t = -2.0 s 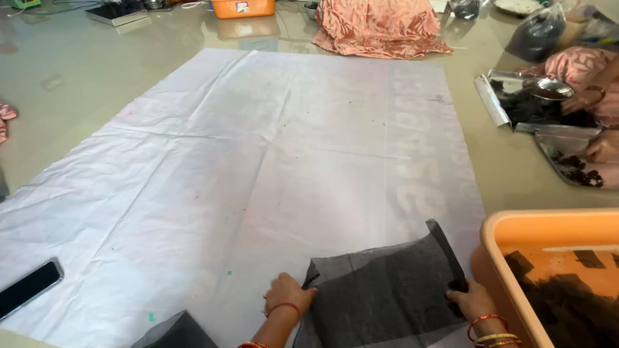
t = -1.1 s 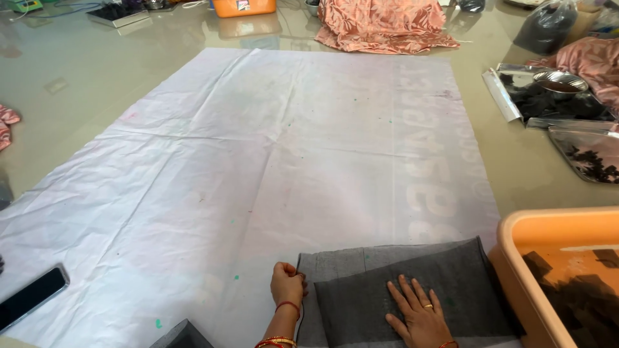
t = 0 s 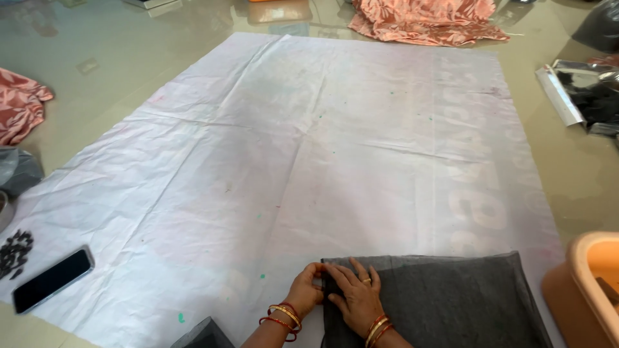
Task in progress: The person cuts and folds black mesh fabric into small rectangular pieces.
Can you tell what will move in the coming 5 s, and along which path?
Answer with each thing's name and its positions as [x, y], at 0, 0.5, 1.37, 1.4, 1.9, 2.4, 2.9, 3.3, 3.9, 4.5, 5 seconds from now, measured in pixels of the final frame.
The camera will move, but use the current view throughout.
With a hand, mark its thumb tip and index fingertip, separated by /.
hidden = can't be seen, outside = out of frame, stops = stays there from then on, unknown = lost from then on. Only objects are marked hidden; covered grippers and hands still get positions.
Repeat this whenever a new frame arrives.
black mesh fabric sheet: [427, 303] [430, 300] [429, 311] [430, 311] [430, 313] [420, 311] [385, 304] [382, 308] [407, 309] [369, 306] [370, 307]
left hand: [322, 292]/[327, 268] [324, 295]/[329, 267] [331, 293]/[315, 274] [331, 293]/[315, 274] [330, 300]/[328, 287] [321, 302]/[321, 292] [286, 304]/[287, 292] [287, 305]/[287, 293] [308, 301]/[314, 290] [317, 297]/[309, 281] [320, 294]/[314, 283]
right hand: [333, 292]/[329, 262] [331, 264]/[332, 249] [339, 300]/[344, 268] [340, 300]/[343, 267] [339, 304]/[341, 275] [413, 298]/[429, 271] [401, 292]/[414, 263] [475, 292]/[491, 272] [512, 295]/[518, 294] [318, 309]/[321, 302] [317, 312]/[321, 300]

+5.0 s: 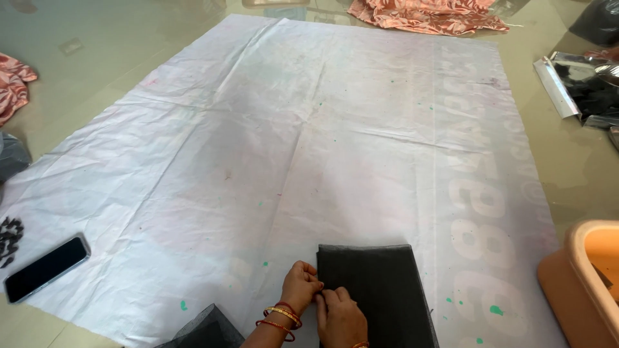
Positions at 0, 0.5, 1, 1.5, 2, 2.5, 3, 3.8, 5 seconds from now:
black mesh fabric sheet: [372, 297] [364, 299] [369, 300] [370, 300] [369, 301] [371, 296] [373, 290] [377, 293] [357, 286]
left hand: [322, 284]/[315, 273] [318, 287]/[325, 279] [319, 288]/[322, 280] [318, 286]/[322, 279] [318, 286]/[322, 278] [319, 286]/[323, 278] [319, 286]/[324, 281] [330, 301]/[330, 280] [329, 300]/[327, 271]
right hand: [320, 302]/[324, 290] [392, 290]/[408, 263] [436, 307]/[435, 308] outside/[436, 333] outside/[435, 333] [436, 339]/[434, 333] [442, 327]/[439, 319] [446, 327]/[441, 316] [366, 317]/[360, 294]

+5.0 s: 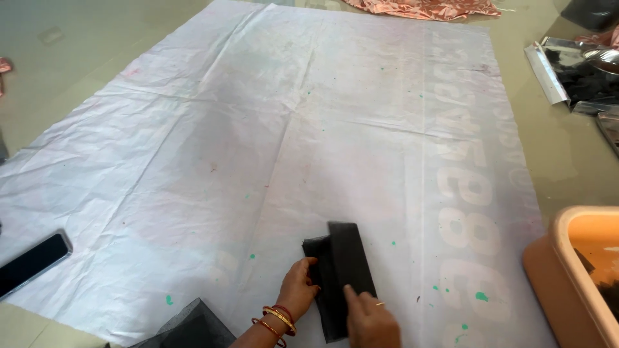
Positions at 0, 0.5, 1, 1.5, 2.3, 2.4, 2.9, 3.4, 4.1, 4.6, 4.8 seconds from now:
black mesh fabric sheet: [345, 276] [337, 279] [337, 277] [333, 285] [340, 285] [339, 286] [338, 286] [337, 287] [364, 279] [358, 283] [357, 283]
left hand: [317, 290]/[316, 262] [312, 287]/[311, 250] [314, 282]/[311, 251] [315, 284]/[316, 246] [313, 283]/[314, 246] [312, 281]/[304, 243] [309, 272]/[300, 253] [316, 276]/[316, 267] [328, 288]/[357, 266] [331, 288]/[358, 265] [327, 300]/[357, 266]
right hand: [354, 306]/[348, 284] [334, 319]/[324, 297] [321, 314]/[325, 290] [326, 278]/[331, 246] [316, 275]/[326, 277] [315, 275]/[326, 278] [315, 283]/[325, 279] [334, 273]/[331, 273] [409, 248]/[408, 249] [380, 253]/[383, 250] [380, 253]/[383, 250]

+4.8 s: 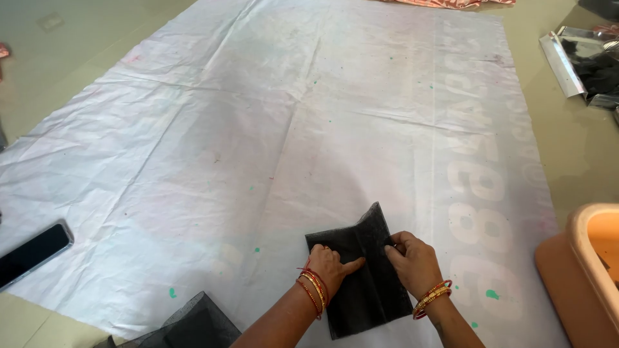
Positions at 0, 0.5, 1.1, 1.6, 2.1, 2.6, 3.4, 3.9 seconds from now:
black mesh fabric sheet: [363, 276] [352, 277] [350, 280] [342, 278] stops
left hand: [332, 293]/[362, 259] [331, 280]/[332, 267] [327, 274]/[329, 262] [316, 250]/[316, 255] [325, 267]/[315, 269] [322, 274]/[315, 269] [325, 291]/[316, 243] [327, 309]/[317, 242]
right hand: [388, 246]/[390, 244] [366, 252]/[363, 248] [365, 268]/[366, 248] [363, 271]/[359, 245] [366, 274]/[360, 246] [364, 281]/[362, 244] [361, 270]/[354, 222] [375, 316]/[361, 267]

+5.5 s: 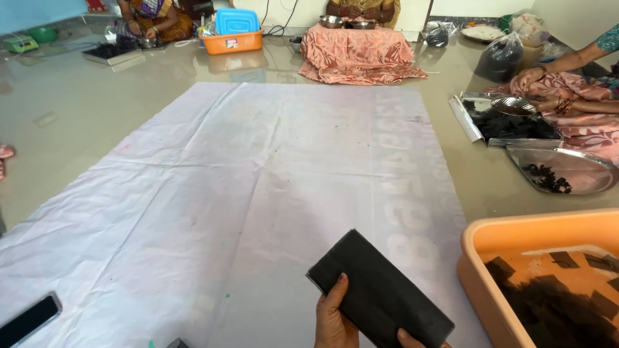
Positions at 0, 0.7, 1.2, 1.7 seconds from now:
black mesh fabric sheet: [379, 295] [356, 304] [363, 303] [374, 304]
left hand: [343, 273]/[346, 267] [334, 266]/[354, 267] [342, 265]/[361, 267] [362, 274]/[379, 270]

